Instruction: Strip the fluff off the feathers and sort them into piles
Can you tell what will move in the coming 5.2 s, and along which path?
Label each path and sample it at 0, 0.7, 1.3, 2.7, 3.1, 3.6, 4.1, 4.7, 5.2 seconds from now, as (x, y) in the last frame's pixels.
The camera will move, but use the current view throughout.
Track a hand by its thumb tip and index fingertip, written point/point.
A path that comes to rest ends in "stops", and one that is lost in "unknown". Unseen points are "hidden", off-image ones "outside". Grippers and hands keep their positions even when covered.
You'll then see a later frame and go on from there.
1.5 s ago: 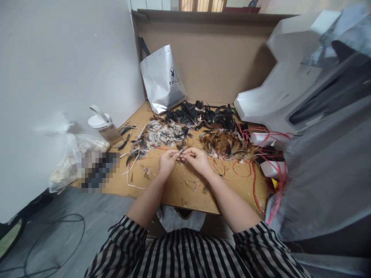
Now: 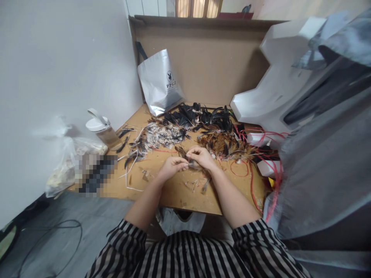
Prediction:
small bunch of brown feathers: (191, 162) (185, 159) (182, 152) (186, 154) (182, 154) stops
left hand: (187, 165)/(188, 165) (185, 164)/(186, 164) (180, 155)/(181, 155) (186, 160)/(187, 160) (181, 155)/(181, 158) (180, 156)/(182, 155) (181, 157)/(181, 155) stops

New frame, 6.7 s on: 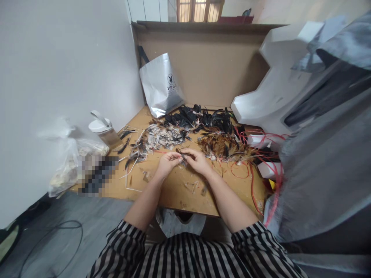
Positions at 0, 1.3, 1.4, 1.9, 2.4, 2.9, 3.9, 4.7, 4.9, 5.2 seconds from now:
right hand: (186, 157)/(182, 153) (184, 157)/(182, 157) (184, 158)/(181, 158) (189, 155)/(186, 155) (191, 152)/(189, 152) (186, 152)/(185, 154) (185, 157)/(185, 159) stops

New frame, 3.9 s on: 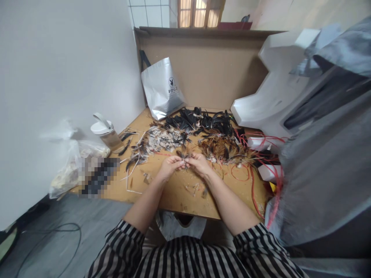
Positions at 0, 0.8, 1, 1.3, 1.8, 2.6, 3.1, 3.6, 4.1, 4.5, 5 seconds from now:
small bunch of brown feathers: (185, 154) (181, 154) (182, 153) (182, 152) (182, 152) (224, 147) (222, 152) hidden hidden hidden hidden
left hand: (184, 162)/(182, 161) (182, 159)/(178, 160) (183, 161)/(180, 158) (183, 161)/(180, 158) (183, 161)/(179, 157) (181, 159)/(181, 158) (182, 159)/(181, 159) (182, 159)/(181, 159) (180, 158)/(180, 158) (176, 156)/(176, 156) (175, 155)/(175, 155)
right hand: (186, 159)/(186, 162) (183, 160)/(184, 162) (184, 160)/(186, 161) (183, 159)/(185, 160) (184, 158)/(186, 159) (226, 148)/(227, 153) (223, 154)/(224, 158) (230, 152)/(232, 153) (216, 151)/(215, 148) (219, 146)/(219, 143) (194, 156)/(197, 160)

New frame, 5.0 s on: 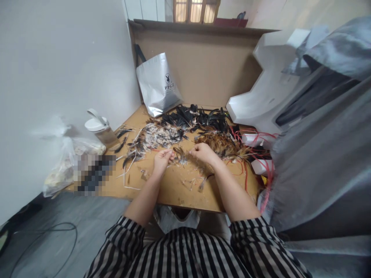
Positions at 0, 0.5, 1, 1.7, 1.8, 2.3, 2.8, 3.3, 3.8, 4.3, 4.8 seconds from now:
dark feathers with gray fluff: hidden (182, 154) (181, 150) (180, 147) (179, 146) (179, 148) (180, 146) stops
left hand: (172, 152)/(172, 152) (174, 152)/(173, 152) (180, 157)/(179, 155) (179, 156)/(178, 155) (179, 157)/(178, 155) (178, 156)/(177, 155) (179, 158)/(178, 156) (178, 156)/(177, 155) (180, 157)/(179, 157) (180, 158)/(179, 156) (180, 158)/(181, 159)
right hand: (190, 152)/(193, 156) (185, 157)/(186, 159) (184, 153)/(184, 154) (180, 154)/(181, 157) stops

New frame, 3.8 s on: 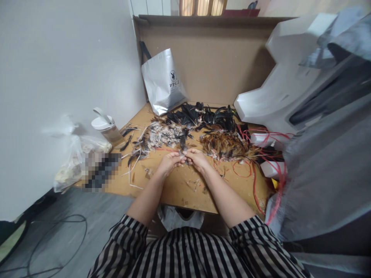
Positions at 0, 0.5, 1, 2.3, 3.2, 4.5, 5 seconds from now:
dark feathers with gray fluff: (183, 145) (185, 143) (184, 144) (171, 143) (179, 144) stops
left hand: (184, 157)/(184, 156) (184, 158)/(184, 156) (184, 158)/(185, 159) (177, 152)/(176, 153) (181, 156)/(182, 155) stops
right hand: (184, 152)/(186, 154) (184, 152)/(187, 155) (183, 153)/(186, 155) (187, 163)/(187, 162) (186, 151)/(187, 152) (191, 161)/(194, 162) (188, 152)/(188, 154)

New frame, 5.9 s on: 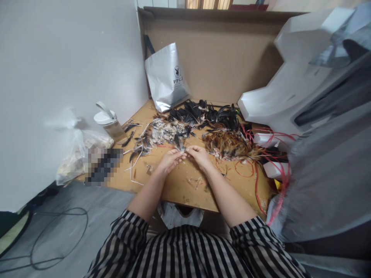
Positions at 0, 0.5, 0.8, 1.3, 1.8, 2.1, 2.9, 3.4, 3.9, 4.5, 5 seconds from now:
dark feathers with gray fluff: (178, 143) (178, 142) (178, 142) (177, 142) (177, 142) (177, 142) (175, 142) (182, 142) (185, 142) (186, 142) (174, 141)
right hand: (187, 150)/(186, 151) (187, 149)/(188, 151) (186, 150)/(187, 151) (186, 151)/(186, 150) (188, 150)/(187, 152) (187, 151)/(186, 150) (193, 157)/(195, 161) (187, 152)/(190, 153) (186, 153)/(189, 154) (186, 153)/(190, 155) (185, 151)/(183, 152)

